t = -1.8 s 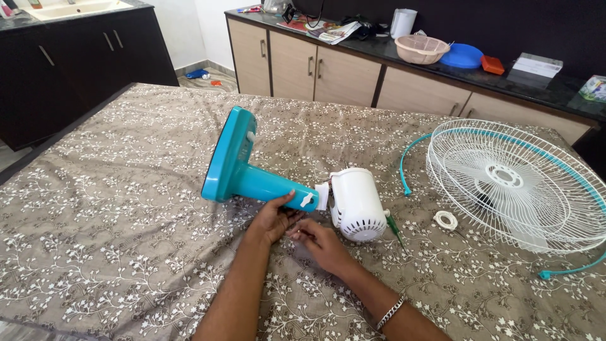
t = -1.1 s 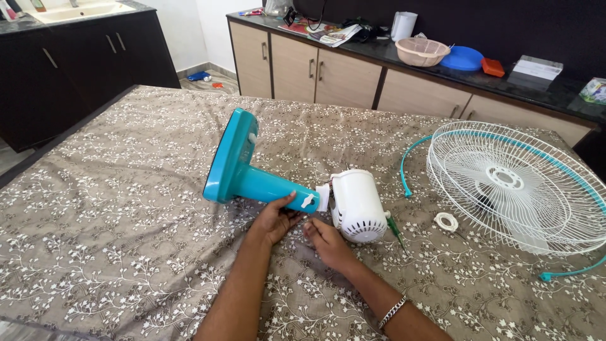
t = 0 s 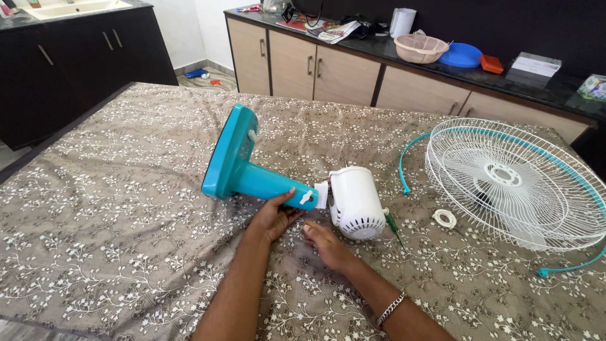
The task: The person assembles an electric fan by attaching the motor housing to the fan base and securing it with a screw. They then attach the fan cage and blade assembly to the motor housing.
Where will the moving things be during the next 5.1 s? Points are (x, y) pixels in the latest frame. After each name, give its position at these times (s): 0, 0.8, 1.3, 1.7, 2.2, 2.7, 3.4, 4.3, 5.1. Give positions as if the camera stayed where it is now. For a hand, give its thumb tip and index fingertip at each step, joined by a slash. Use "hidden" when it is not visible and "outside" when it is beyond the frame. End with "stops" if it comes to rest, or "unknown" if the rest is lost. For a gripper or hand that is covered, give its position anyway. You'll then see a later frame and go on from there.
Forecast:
small metal screw: (305, 224) (302, 232) (300, 229) (300, 237) (299, 233) (309, 221) (300, 228) (307, 233) (308, 227)
right hand: (309, 225)/(301, 222) (297, 239)/(297, 236) (300, 233)/(303, 244) (299, 243)/(296, 236) (298, 237)/(292, 233) (313, 219)/(309, 236) (299, 236)/(301, 228) (305, 238)/(301, 231) (305, 229)/(308, 230)

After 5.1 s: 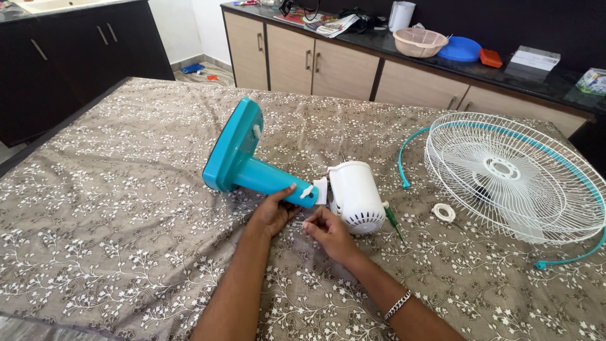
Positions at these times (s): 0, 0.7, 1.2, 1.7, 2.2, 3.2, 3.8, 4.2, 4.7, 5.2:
right hand: (304, 224)/(307, 225) (309, 226)/(307, 235) (312, 226)/(304, 234) (309, 228)/(298, 231) (298, 235)/(299, 238) (312, 218)/(303, 209) (305, 227)/(299, 219) (300, 231)/(300, 226) (302, 230)/(309, 221) (297, 234)/(297, 223)

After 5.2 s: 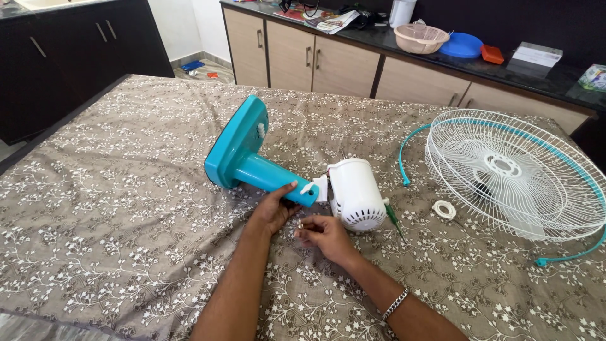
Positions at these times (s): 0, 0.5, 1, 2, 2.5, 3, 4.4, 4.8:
right hand: (298, 231)/(298, 220) (298, 230)/(305, 212) (299, 235)/(289, 226) (302, 226)/(300, 218) (295, 241)/(305, 238) (301, 228)/(311, 232) stops

